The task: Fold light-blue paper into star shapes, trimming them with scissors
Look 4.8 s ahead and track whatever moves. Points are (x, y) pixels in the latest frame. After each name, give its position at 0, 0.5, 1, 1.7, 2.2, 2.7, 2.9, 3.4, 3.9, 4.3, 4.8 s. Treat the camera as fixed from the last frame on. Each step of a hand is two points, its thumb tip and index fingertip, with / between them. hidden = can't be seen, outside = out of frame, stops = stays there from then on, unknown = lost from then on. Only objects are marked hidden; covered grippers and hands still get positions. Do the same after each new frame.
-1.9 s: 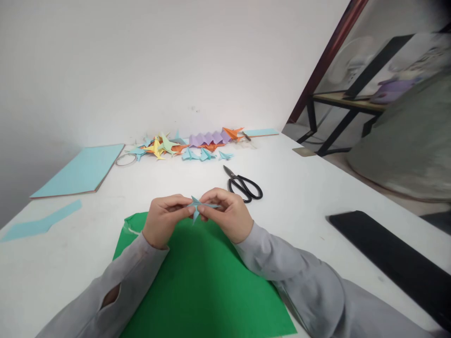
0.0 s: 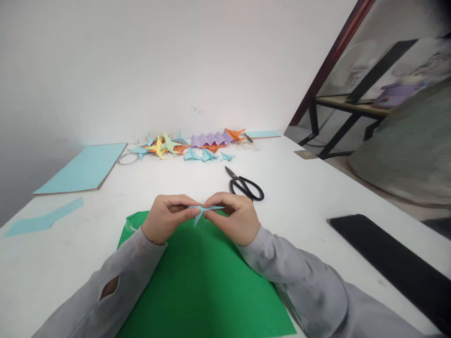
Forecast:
light-blue folded paper star: (201, 211) (199, 205) (199, 205) (199, 208) (197, 207) (197, 207) (197, 208) (196, 204) (184, 200) stops
left hand: (202, 211)/(203, 208) (201, 208)/(198, 202) (201, 208)/(199, 206) (202, 209)/(200, 209) (199, 207)/(197, 205) (200, 205)/(197, 206) (201, 207)/(198, 206) (197, 204)/(194, 204) (195, 203)/(191, 203) (193, 205)/(191, 204) (192, 206)/(189, 208)
right hand: (204, 210)/(203, 210) (199, 207)/(202, 204) (200, 208)/(200, 202) (198, 209)/(200, 205) (200, 204)/(201, 201) (200, 203)/(201, 202) (201, 202)/(201, 201) (204, 196)/(204, 197) (200, 205)/(199, 206) (197, 208)/(197, 210) (199, 210)/(196, 214)

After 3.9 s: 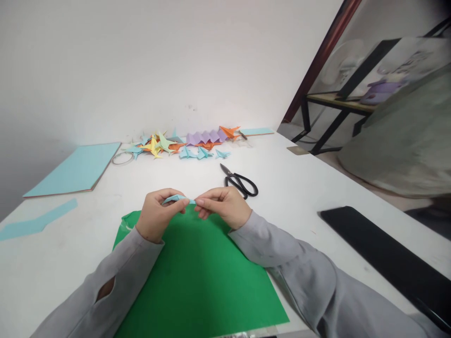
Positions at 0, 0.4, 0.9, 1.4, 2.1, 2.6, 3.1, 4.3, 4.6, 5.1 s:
light-blue folded paper star: (179, 198) (178, 198) (177, 199) (177, 198) (176, 198) (177, 198) (177, 197) (184, 204) (184, 205) (193, 210)
left hand: (190, 200)/(187, 200) (189, 202)/(186, 201) (187, 204)/(185, 205) (185, 198)/(182, 202) (186, 199)/(183, 200) (186, 201)/(183, 202) (184, 197)/(180, 199) (196, 207)/(194, 208) (194, 209)/(193, 208) (195, 210)/(196, 216)
right hand: (195, 202)/(195, 204) (193, 205)/(193, 207) (195, 207)/(192, 211) (194, 212)/(193, 204) (192, 206)/(195, 208) (193, 207)/(197, 208) (195, 210)/(196, 202) (195, 207)/(191, 212) (195, 208)/(192, 216) (197, 212)/(194, 220)

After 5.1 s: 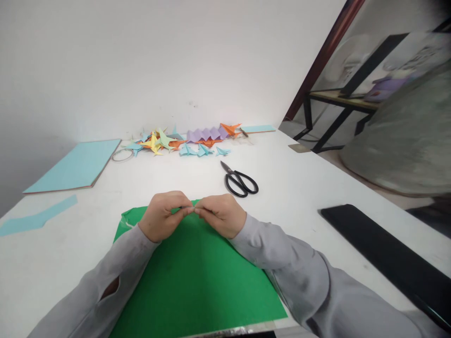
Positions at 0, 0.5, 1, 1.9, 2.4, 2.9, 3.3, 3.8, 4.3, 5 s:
light-blue folded paper star: (192, 207) (186, 201) (187, 204) (189, 200) (188, 202) (186, 203) (183, 204) (183, 198) (189, 199) (196, 190)
left hand: (195, 207)/(196, 214) (190, 201)/(193, 204) (191, 204)/(196, 206) (191, 200)/(193, 204) (192, 202)/(195, 207) (193, 203)/(196, 206) (188, 190)/(189, 193) (180, 186)/(182, 189) (186, 189)/(190, 191) (182, 187)/(182, 191)
right hand: (196, 209)/(194, 217) (194, 203)/(193, 205) (193, 206)/(198, 213) (192, 205)/(198, 202) (192, 207)/(196, 202) (192, 205)/(197, 203) (189, 207)/(192, 202) (189, 209)/(185, 207) (192, 207)/(190, 209) (201, 191)/(203, 192)

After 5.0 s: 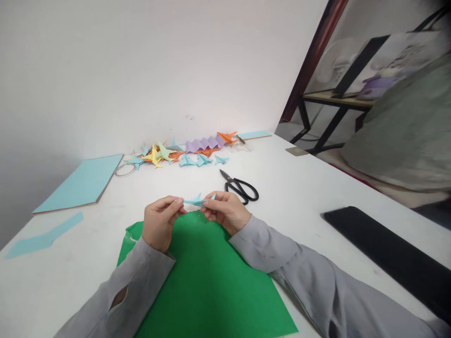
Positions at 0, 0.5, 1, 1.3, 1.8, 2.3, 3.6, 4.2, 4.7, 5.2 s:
light-blue folded paper star: (197, 202) (193, 205) (192, 210) (191, 210) (193, 210) (199, 219) (193, 219) (194, 209) stops
left hand: (184, 200)/(184, 203) (193, 214)/(187, 194) (196, 215)/(190, 204) (196, 215)/(187, 209) (195, 209)/(192, 208) (198, 214)/(197, 214) (205, 223)/(198, 208) (194, 210)/(188, 203) (194, 209)/(188, 203) (196, 213)/(191, 206)
right hand: (202, 202)/(204, 203) (196, 210)/(201, 207) (194, 216)/(198, 211) (192, 216)/(196, 215) (192, 215)/(198, 213) (195, 209)/(201, 214) (194, 214)/(205, 217) (191, 220)/(199, 213) (194, 220)/(197, 200) (194, 222)/(194, 204)

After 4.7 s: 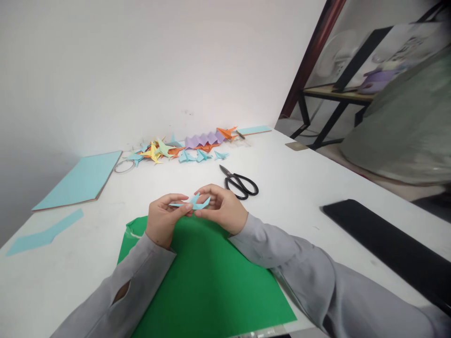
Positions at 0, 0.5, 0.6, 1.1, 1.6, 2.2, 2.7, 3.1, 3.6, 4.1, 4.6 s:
left hand: (194, 204)/(188, 198) (196, 209)/(191, 202) (196, 207)/(191, 202) (197, 205)/(191, 202) (199, 209)/(194, 203) (199, 213)/(194, 208) (196, 204)/(197, 204) (194, 206)/(193, 204) (193, 203)/(191, 202) (197, 208)/(194, 203) (190, 202)/(189, 196)
right hand: (194, 215)/(196, 195) (194, 217)/(194, 200) (193, 216)/(193, 200) (196, 210)/(194, 199) (194, 215)/(192, 198) (190, 213)/(208, 230) (192, 208)/(215, 224) (190, 214)/(209, 225) (194, 207)/(204, 218) (194, 208)/(203, 221) (198, 199)/(206, 213)

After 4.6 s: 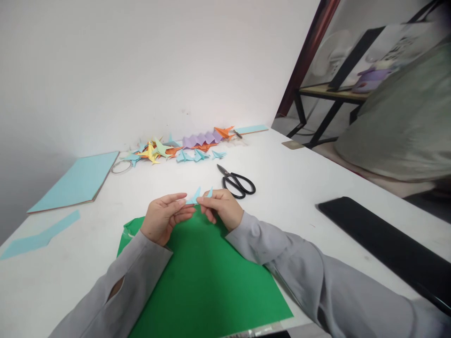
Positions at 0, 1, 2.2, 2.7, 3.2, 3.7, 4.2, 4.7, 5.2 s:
light-blue folded paper star: (196, 197) (193, 203) (191, 203) (190, 204) (189, 202) (179, 198) (171, 195) (167, 191) (165, 192)
black scissors: (235, 180) (235, 180) (235, 180) (235, 180) (235, 180) (235, 180) (224, 177) (200, 199) (199, 209)
left hand: (187, 201)/(186, 195) (194, 204)/(194, 203) (196, 207)/(191, 200) (197, 209)/(190, 204) (197, 207)/(189, 199) (189, 199)/(181, 194) (180, 196)/(175, 190) (173, 194)/(171, 186) (171, 192)/(170, 192)
right hand: (195, 198)/(203, 211) (194, 198)/(202, 210) (195, 205)/(194, 200) (194, 206)/(194, 204) (199, 201)/(195, 200) (214, 188)/(209, 185) (229, 183)/(226, 174) (207, 204)/(197, 193) (216, 192)/(186, 211)

